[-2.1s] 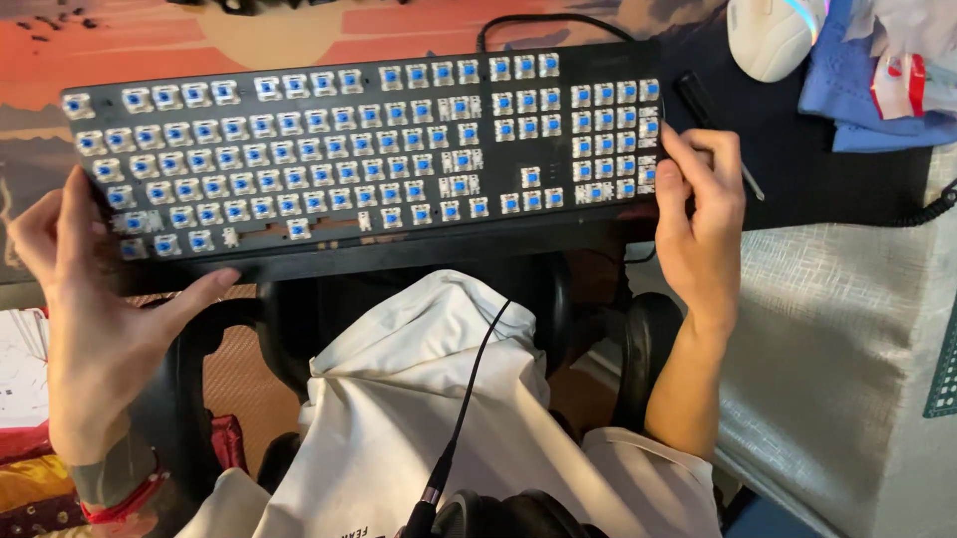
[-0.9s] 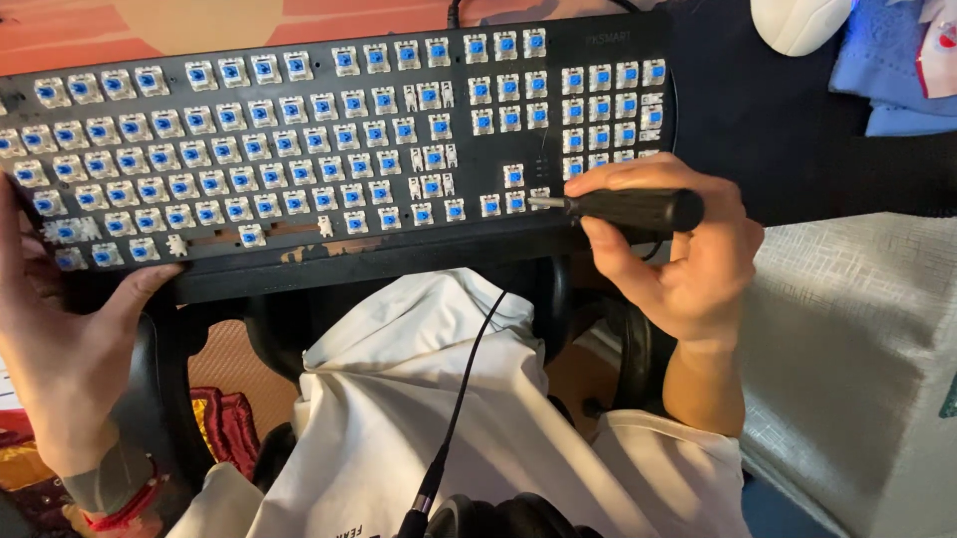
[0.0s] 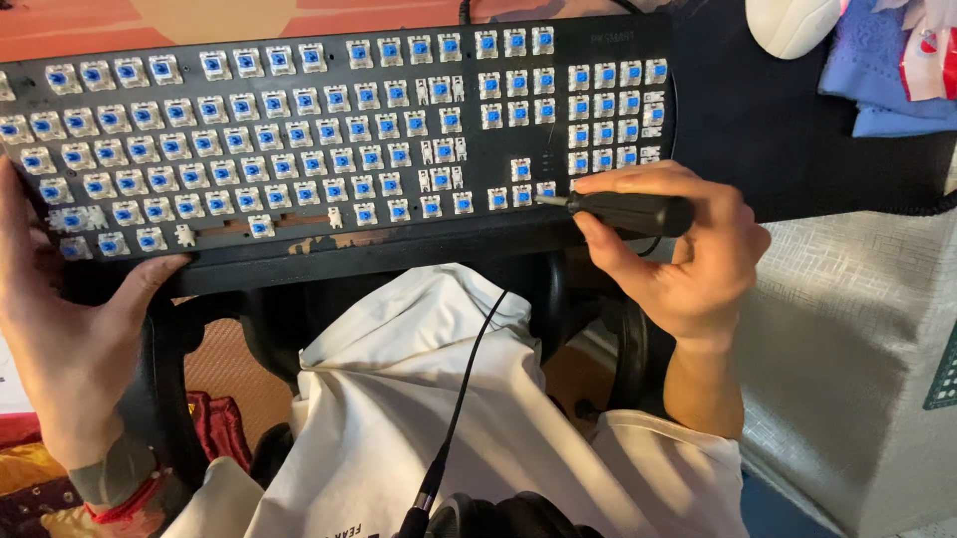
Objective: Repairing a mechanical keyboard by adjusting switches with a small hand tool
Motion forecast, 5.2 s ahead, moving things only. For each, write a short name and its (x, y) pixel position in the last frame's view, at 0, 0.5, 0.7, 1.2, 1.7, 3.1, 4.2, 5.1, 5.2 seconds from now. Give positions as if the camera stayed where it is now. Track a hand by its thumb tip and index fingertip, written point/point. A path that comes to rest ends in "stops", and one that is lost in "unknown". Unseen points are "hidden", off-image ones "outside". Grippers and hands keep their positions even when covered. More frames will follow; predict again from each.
black-handled screwdriver: (616, 211) (619, 206) (610, 214) (561, 217) (582, 216) (599, 232) (640, 217) (616, 209) (612, 215)
left hand: (178, 254)/(7, 163) (180, 252)/(8, 162) (180, 251)/(10, 165) (183, 247)/(3, 161) (184, 247)/(5, 162) (183, 246)/(7, 160) (185, 244)/(9, 161) (190, 245)/(31, 171) (187, 246)/(37, 178)
right hand: (581, 218)/(643, 188) (586, 214)/(653, 188) (567, 218)/(636, 191) (559, 233)/(575, 226) (626, 239)/(579, 218) (630, 258)/(603, 234) (681, 250)/(680, 197) (646, 228)/(674, 185) (657, 225)/(651, 198)

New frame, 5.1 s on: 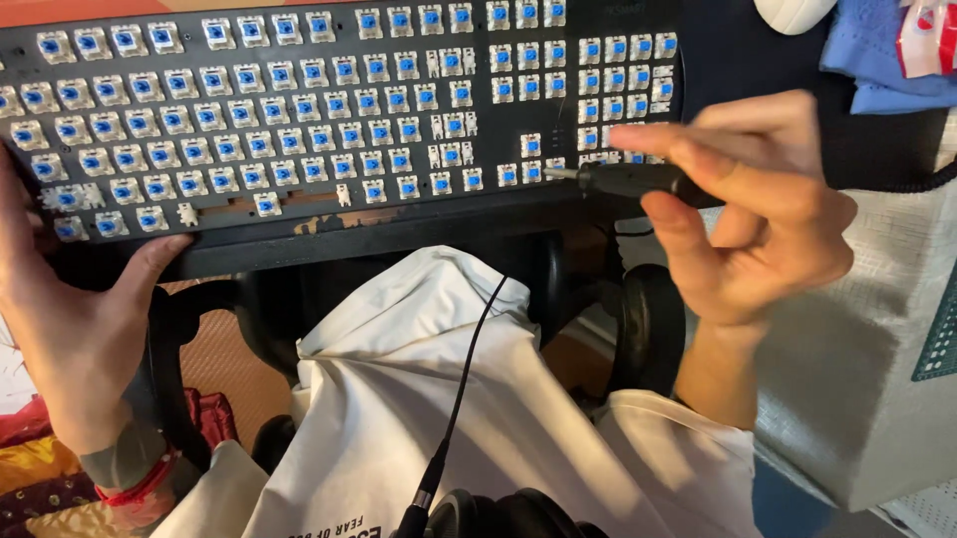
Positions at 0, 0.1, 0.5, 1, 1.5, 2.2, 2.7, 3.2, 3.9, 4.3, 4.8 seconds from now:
black-handled screwdriver: (628, 179) (623, 187) (612, 187) (610, 179) (615, 171) (627, 177) (621, 179) (620, 169) (638, 167) (647, 166) (623, 187)
left hand: (182, 230)/(12, 149) (179, 231)/(19, 157) (179, 228)/(11, 145) (166, 206)/(86, 203) (601, 196)/(613, 166) (621, 210)/(616, 153) (617, 201)/(619, 162) (617, 218)/(651, 134) (633, 202)/(652, 137) (648, 222)/(608, 144) (608, 207)/(616, 154)
right hand: (659, 197)/(687, 153) (669, 194)/(662, 168) (621, 212)/(634, 167) (650, 175)/(631, 195) (653, 213)/(627, 184) (638, 186)/(645, 118) (650, 189)/(672, 74) (632, 157)/(655, 99) (665, 167)/(685, 78) (604, 159)/(659, 127) (603, 201)/(628, 119)

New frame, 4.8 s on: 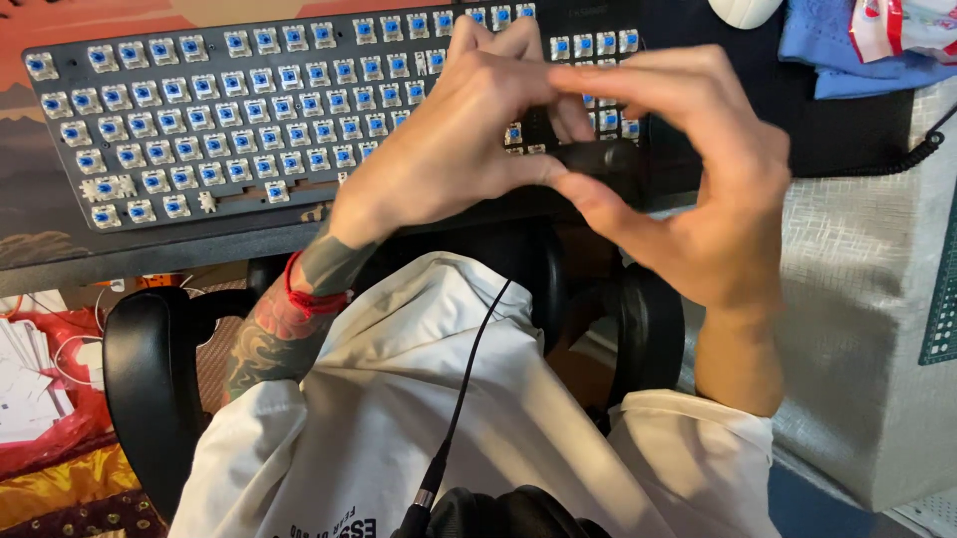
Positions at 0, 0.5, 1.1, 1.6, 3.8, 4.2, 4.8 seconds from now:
black-handled screwdriver: (591, 157) (788, 106) (865, 196) (857, 200) (745, 132) (734, 129) (713, 134)
left hand: (585, 184)/(587, 135) (521, 174)/(519, 133) (512, 170)/(506, 141) (506, 164)/(497, 140) unknown
right hand: (567, 159)/(583, 88) (893, 136)/(843, 68) outside/(946, 177) outside/(953, 172) (810, 144)/(821, 142) (797, 141)/(808, 136) (741, 156)/(751, 150)

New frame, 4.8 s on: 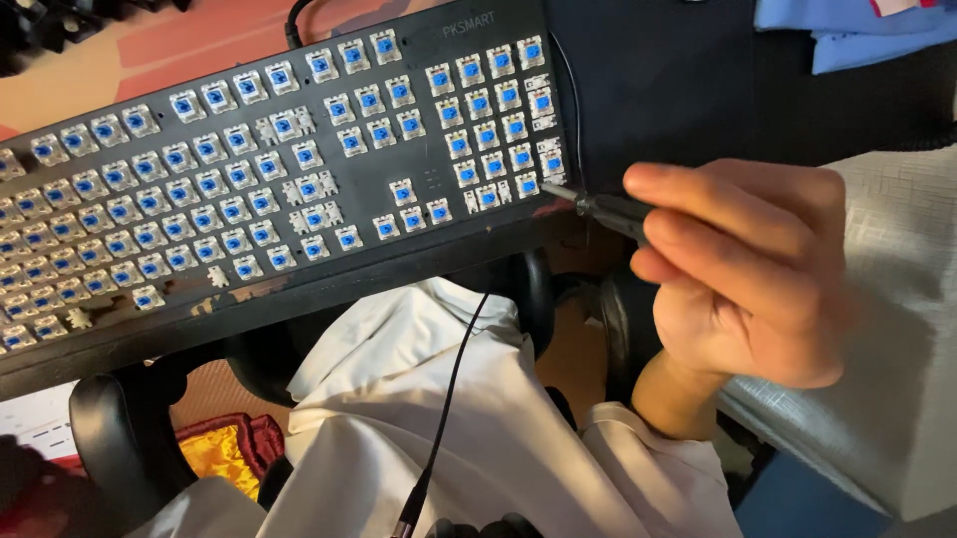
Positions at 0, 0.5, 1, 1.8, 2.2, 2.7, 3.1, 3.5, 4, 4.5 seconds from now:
black-handled screwdriver: (619, 214) (607, 209) (599, 221) (609, 212) (604, 209) (622, 224) (613, 227) (622, 211) (615, 219) (618, 202)
right hand: (652, 251)/(673, 231) (614, 238)/(651, 218) (601, 252)/(632, 223) (643, 248)/(633, 192) (626, 232)/(630, 176) (646, 277)/(610, 188) (634, 257)/(609, 204) (699, 202)/(615, 179) (660, 240)/(625, 202) (678, 235)/(627, 189)

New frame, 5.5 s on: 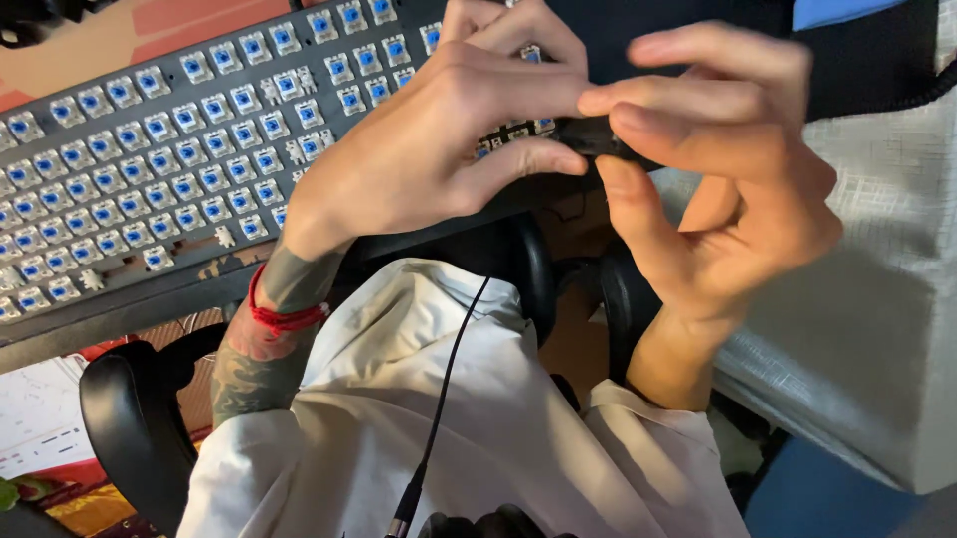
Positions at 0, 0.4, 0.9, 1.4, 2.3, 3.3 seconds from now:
left hand: (592, 163)/(615, 128) (643, 186)/(564, 107) (631, 184)/(546, 113) (622, 184)/(587, 117) (620, 167)/(630, 73) (617, 161)/(589, 106)
right hand: (618, 148)/(635, 120) (624, 133)/(611, 124) (622, 155)/(614, 117) (597, 187)/(627, 107) (613, 151)/(625, 92) (584, 167)/(608, 75)

